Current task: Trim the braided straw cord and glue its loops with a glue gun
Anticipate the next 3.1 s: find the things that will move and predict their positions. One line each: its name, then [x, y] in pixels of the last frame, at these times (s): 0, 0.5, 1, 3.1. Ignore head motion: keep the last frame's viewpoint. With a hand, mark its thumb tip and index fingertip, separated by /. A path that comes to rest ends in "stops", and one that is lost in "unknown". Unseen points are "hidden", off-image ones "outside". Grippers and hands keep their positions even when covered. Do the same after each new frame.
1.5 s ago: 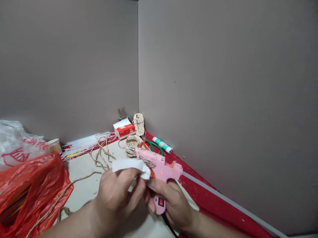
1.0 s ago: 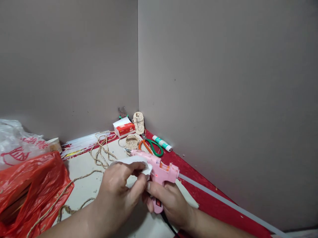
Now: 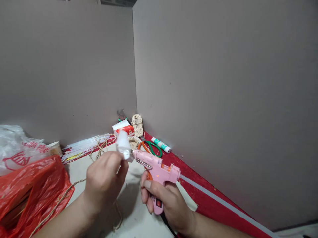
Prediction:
pink hot glue gun: [158, 172] [160, 166] [159, 167] [154, 196]
crumpled white tissue: [124, 147] [100, 137] [120, 149] [128, 167]
left hand: [122, 161]/[123, 164] [98, 142]/[99, 139] [117, 156]/[118, 158] [116, 165]/[124, 159]
right hand: [143, 180]/[144, 191] [153, 179]/[148, 184] [147, 181]/[145, 191] [146, 199]/[154, 198]

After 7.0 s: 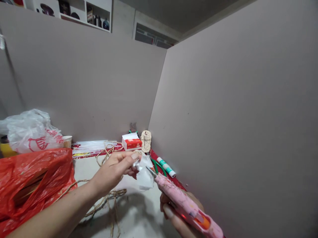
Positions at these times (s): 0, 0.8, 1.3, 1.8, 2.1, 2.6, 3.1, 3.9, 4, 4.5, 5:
pink hot glue gun: [185, 203] [189, 204] [167, 202] [157, 208] [150, 207] [147, 207] [148, 199] [155, 201] [157, 203] [153, 197] [192, 167]
crumpled white tissue: [144, 172] [127, 152] [137, 160] [151, 177] [147, 181] [146, 183] [147, 179] [148, 171] [150, 172] [153, 180] [142, 173]
left hand: [138, 157]/[144, 166] [127, 150]/[130, 147] [135, 168]/[145, 162] [141, 180]/[152, 176] [139, 180]/[149, 180] [138, 187]/[148, 188] [149, 213]/[158, 231] [140, 179]/[151, 176] [141, 181]/[152, 179] [144, 192]/[160, 192] [142, 164]/[137, 166]
right hand: [167, 202]/[157, 198] [168, 199]/[168, 208] [162, 201]/[166, 210] [154, 204]/[159, 208] [148, 206]/[153, 206] [145, 204]/[151, 208] [150, 197]/[154, 204] [154, 204]/[157, 203] [154, 202]/[158, 204] [150, 195]/[156, 202] [181, 169]/[183, 175]

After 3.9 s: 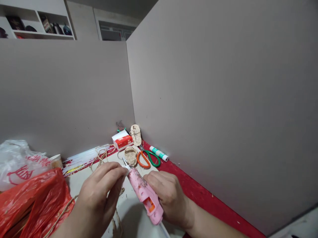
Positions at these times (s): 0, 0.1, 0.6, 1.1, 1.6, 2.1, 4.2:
pink hot glue gun: [145, 194] [147, 195] [144, 191] [171, 150] [158, 159] hidden [154, 158]
crumpled white tissue: [126, 170] [128, 170] [133, 177] [124, 173] [134, 177] [136, 174] [149, 184]
left hand: [120, 180]/[129, 174] [122, 182]/[130, 176] [127, 191]/[141, 186] [123, 164]/[120, 167] [137, 163]/[133, 172] [133, 162]/[129, 173] [143, 171]/[141, 186]
right hand: [142, 198]/[149, 195] [142, 196]/[149, 196] [140, 190]/[148, 194] [162, 156]/[165, 160] [146, 166]/[147, 171] unknown

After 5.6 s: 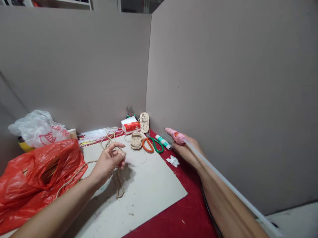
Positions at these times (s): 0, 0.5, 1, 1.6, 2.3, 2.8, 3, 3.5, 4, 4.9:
pink hot glue gun: hidden hidden hidden [179, 138] [184, 134] [132, 149] [133, 148] [136, 149] [135, 153] [134, 153]
braided straw cord: [118, 171] [118, 168] [119, 163] [119, 162] [116, 158] [116, 160] [118, 163] [122, 163] [121, 165] [119, 163]
left hand: [127, 153]/[123, 148] [117, 163]/[117, 164] [118, 166]/[118, 167] [118, 163]/[116, 163] [116, 162]/[115, 157] [117, 163]/[118, 160] [119, 165]/[119, 165] [121, 167]/[124, 169] [121, 166]/[123, 169] [118, 162]/[119, 167]

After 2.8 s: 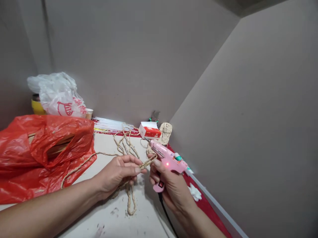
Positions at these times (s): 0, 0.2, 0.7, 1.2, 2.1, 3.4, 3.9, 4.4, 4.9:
pink hot glue gun: [168, 161] [168, 161] [170, 162] [169, 167] [167, 167] [157, 171] stops
braided straw cord: [143, 166] [143, 170] [147, 172] [147, 175] [146, 171] [132, 157] [133, 156] stops
left hand: [143, 171]/[140, 165] [143, 172]/[141, 172] [146, 176]/[145, 179] [148, 176]/[146, 179] [149, 171]/[144, 175] [136, 153]/[130, 152] [135, 153]/[130, 154] stops
right hand: [156, 160]/[152, 157] [153, 160]/[152, 164] [156, 161]/[157, 169] [152, 167]/[153, 175] [153, 167]/[148, 167] [143, 171]/[140, 171] [143, 171]/[140, 170] [144, 171]/[145, 177] [145, 172]/[140, 162]

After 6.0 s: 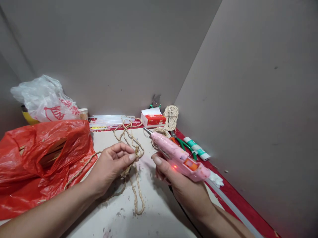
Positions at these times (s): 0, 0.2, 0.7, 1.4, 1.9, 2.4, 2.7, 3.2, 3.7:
pink hot glue gun: [178, 157] [171, 158] [170, 159] [167, 159] [170, 155] [169, 155] [166, 157] [169, 154] [174, 163]
braided straw cord: [135, 157] [142, 164] [146, 171] [146, 170] [141, 160] [140, 158] [142, 164] [145, 164] [126, 145]
left hand: [137, 155]/[133, 154] [144, 166]/[139, 163] [149, 176]/[147, 173] [149, 172]/[148, 174] [143, 164]/[142, 165] [140, 160]/[140, 161] [144, 167]/[143, 167] [144, 167]/[145, 166] [129, 145]/[126, 144]
right hand: [154, 159]/[151, 155] [151, 161]/[148, 155] [149, 161]/[156, 175] [148, 161]/[154, 173] [152, 155]/[150, 166] [152, 156]/[146, 158] [147, 159]/[147, 161] [152, 157]/[150, 164] [152, 163]/[146, 151]

